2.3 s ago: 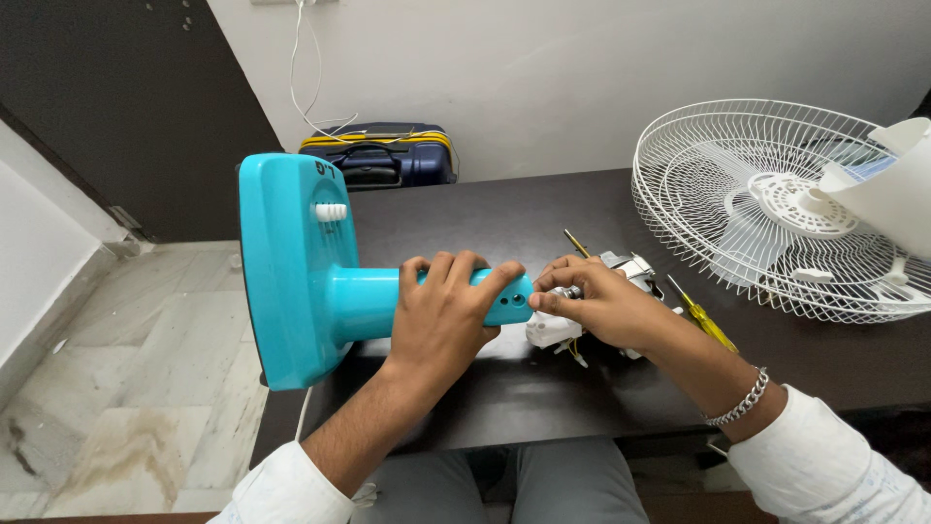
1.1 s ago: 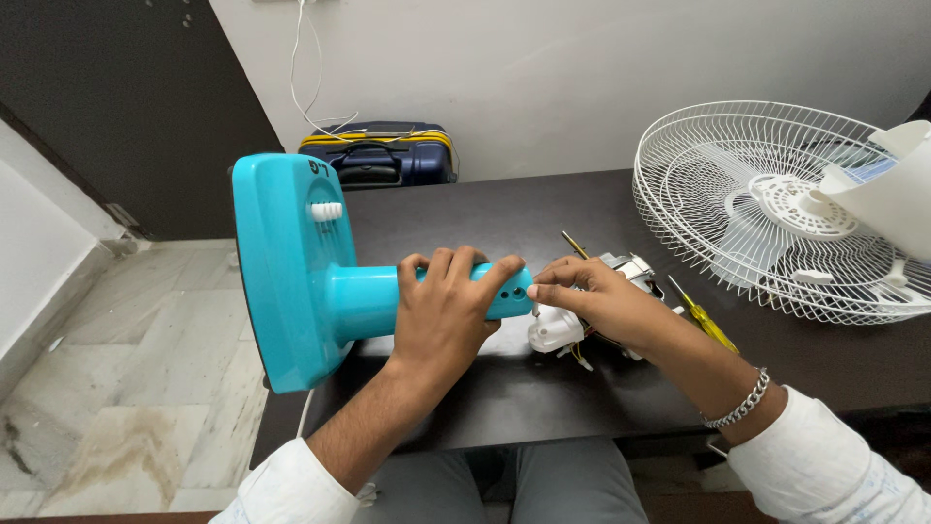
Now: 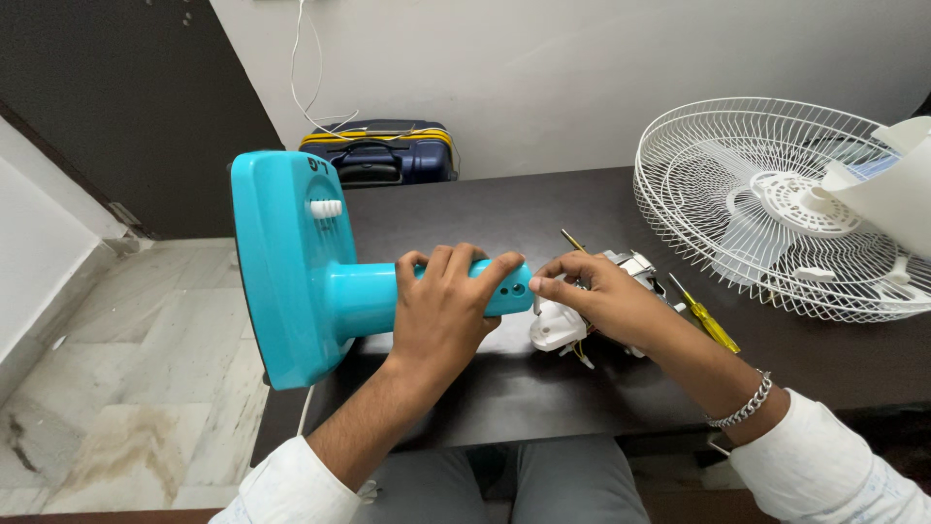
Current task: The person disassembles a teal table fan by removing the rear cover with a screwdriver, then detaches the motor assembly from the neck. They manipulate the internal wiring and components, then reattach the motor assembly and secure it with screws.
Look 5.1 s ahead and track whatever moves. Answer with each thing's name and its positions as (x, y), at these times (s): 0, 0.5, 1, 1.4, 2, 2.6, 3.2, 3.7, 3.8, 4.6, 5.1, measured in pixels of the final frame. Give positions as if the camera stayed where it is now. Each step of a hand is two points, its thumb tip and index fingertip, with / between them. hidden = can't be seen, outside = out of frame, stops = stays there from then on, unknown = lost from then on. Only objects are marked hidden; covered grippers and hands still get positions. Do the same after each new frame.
white wing knob screw: (815, 272) (815, 272) (815, 272) (815, 272) (815, 272) (815, 272) (815, 272) (815, 272) (815, 272) (820, 263) (611, 273)
right hand: (535, 287)/(536, 298) (526, 297)/(533, 298) (527, 298)/(533, 297) (529, 297)/(529, 307) (528, 299)/(528, 305) (675, 275)/(678, 264) (836, 286)/(840, 275) (886, 275)/(889, 261) (883, 275)/(885, 262) (809, 272)/(814, 251) (619, 294)/(618, 264)

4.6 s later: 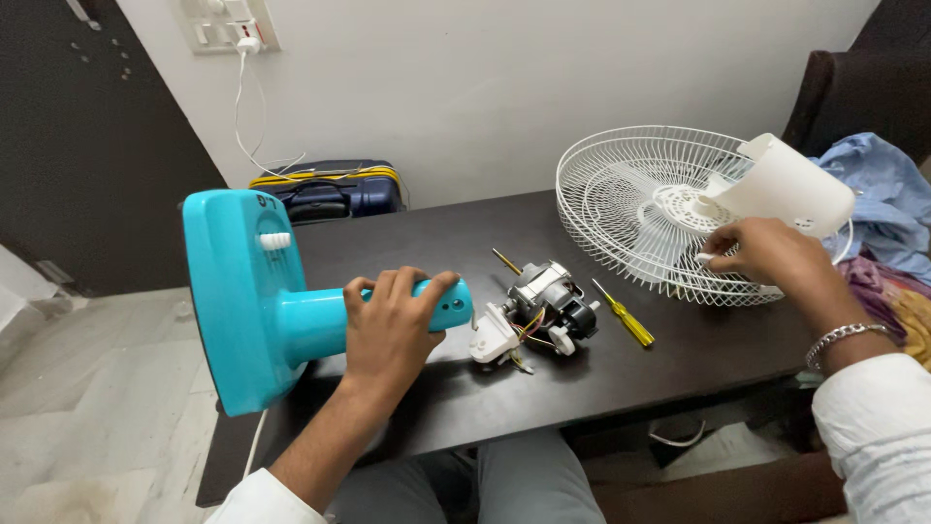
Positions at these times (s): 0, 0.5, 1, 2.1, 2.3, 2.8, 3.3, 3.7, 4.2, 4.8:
white wing knob screw: (707, 259) (521, 273) (440, 307) (432, 318) stops
left hand: (439, 329)/(451, 278) (438, 332)/(452, 282) (439, 331)/(452, 283) (437, 333)/(436, 267) stops
right hand: (707, 269)/(709, 251) (543, 297)/(539, 271) (464, 324)/(460, 304) (454, 334)/(452, 305) (456, 328)/(452, 305) (457, 347)/(476, 307) (445, 379)/(460, 315) (455, 372)/(488, 308) (457, 395)/(486, 362) (447, 394)/(477, 318)

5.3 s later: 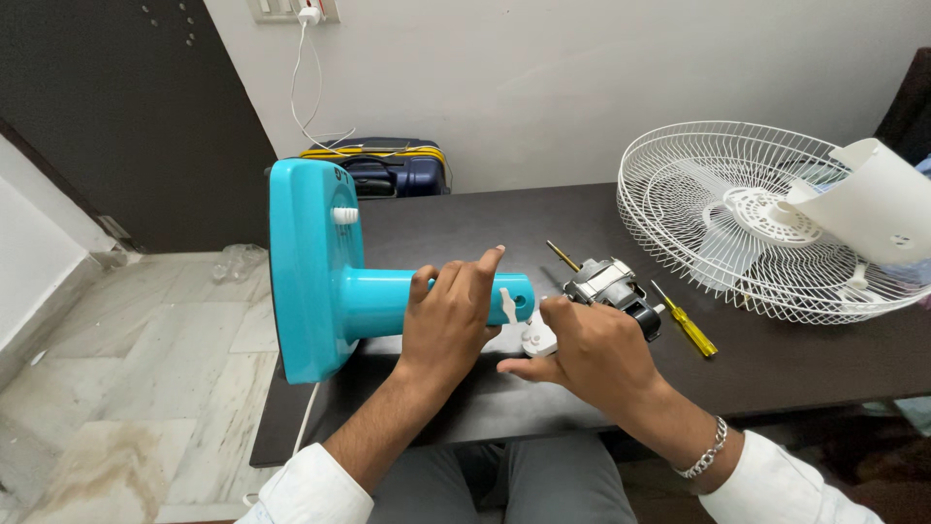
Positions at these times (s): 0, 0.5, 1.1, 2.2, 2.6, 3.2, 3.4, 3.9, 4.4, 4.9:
fan motor assembly with white bracket: (599, 293) (599, 293) (599, 293) (640, 285) (646, 288) (648, 295) (640, 301) stops
left hand: (490, 315)/(494, 250) (489, 321)/(496, 251) (504, 324)/(512, 277) (507, 335)/(502, 277) (508, 326)/(517, 274) (508, 323)/(513, 274) (504, 319)/(512, 269) (526, 333)/(517, 280) (527, 329)/(515, 280) (517, 323)/(521, 274)
right hand: (508, 369)/(547, 311) (501, 374)/(535, 304) (598, 299)/(643, 244) (638, 287)/(637, 261) (629, 300)/(643, 256) (626, 312)/(652, 259) (615, 323)/(646, 265) stops

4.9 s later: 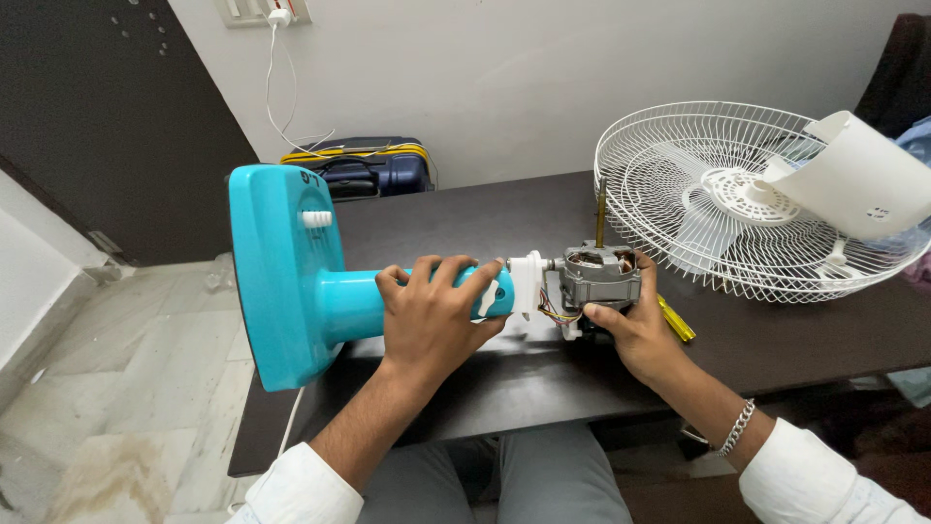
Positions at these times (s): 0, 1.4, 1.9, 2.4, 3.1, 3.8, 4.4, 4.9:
left hand: (496, 314)/(495, 265) (497, 320)/(498, 288) (490, 325)/(496, 265) (496, 325)/(485, 252) (511, 333)/(488, 265) (489, 317)/(507, 256) (485, 322)/(522, 269) (479, 315)/(496, 256)

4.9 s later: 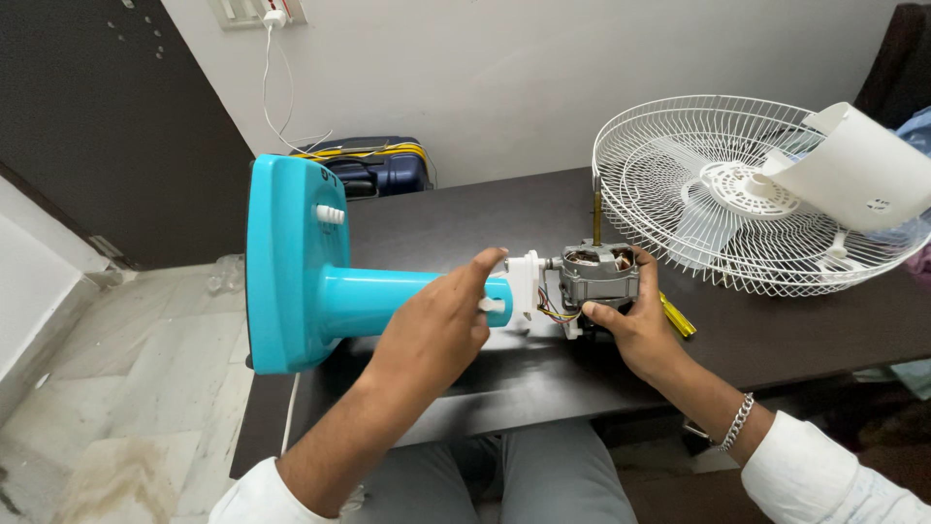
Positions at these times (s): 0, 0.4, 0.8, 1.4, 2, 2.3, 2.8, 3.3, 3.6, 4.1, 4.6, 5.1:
left hand: (480, 312)/(496, 252) (489, 317)/(511, 256) (500, 322)/(486, 251) (496, 321)/(496, 259) (503, 328)/(518, 268) (491, 345)/(527, 275) (485, 325)/(486, 267) (489, 324)/(492, 267) (491, 327)/(493, 270) (492, 324)/(493, 267) (489, 329)/(494, 275) (478, 331)/(511, 299)

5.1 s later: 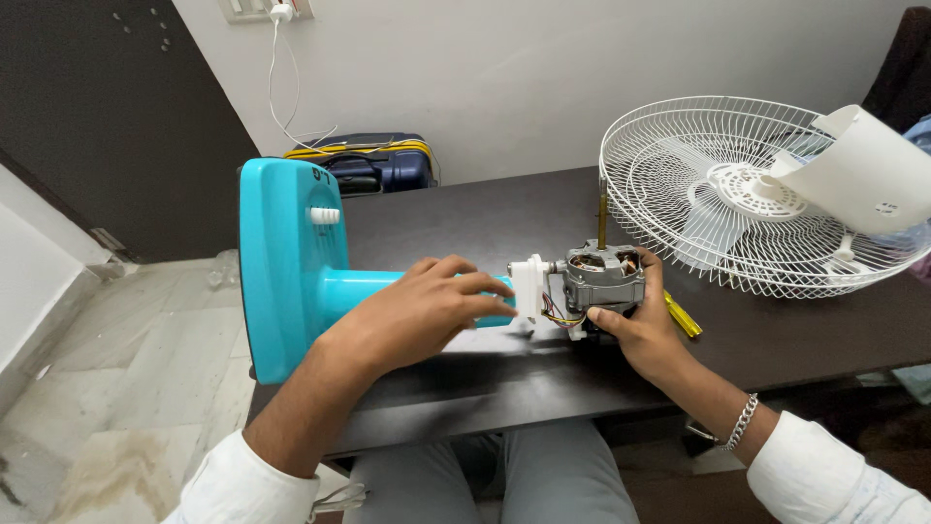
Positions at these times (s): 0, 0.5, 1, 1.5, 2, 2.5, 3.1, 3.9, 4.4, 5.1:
left hand: (479, 331)/(513, 299) (486, 332)/(515, 300) (488, 331)/(511, 298) (475, 338)/(519, 269) (478, 322)/(516, 272) (494, 329)/(493, 291) (501, 320)/(497, 303) (483, 336)/(503, 314) (485, 338)/(488, 309) (481, 329)/(463, 307)

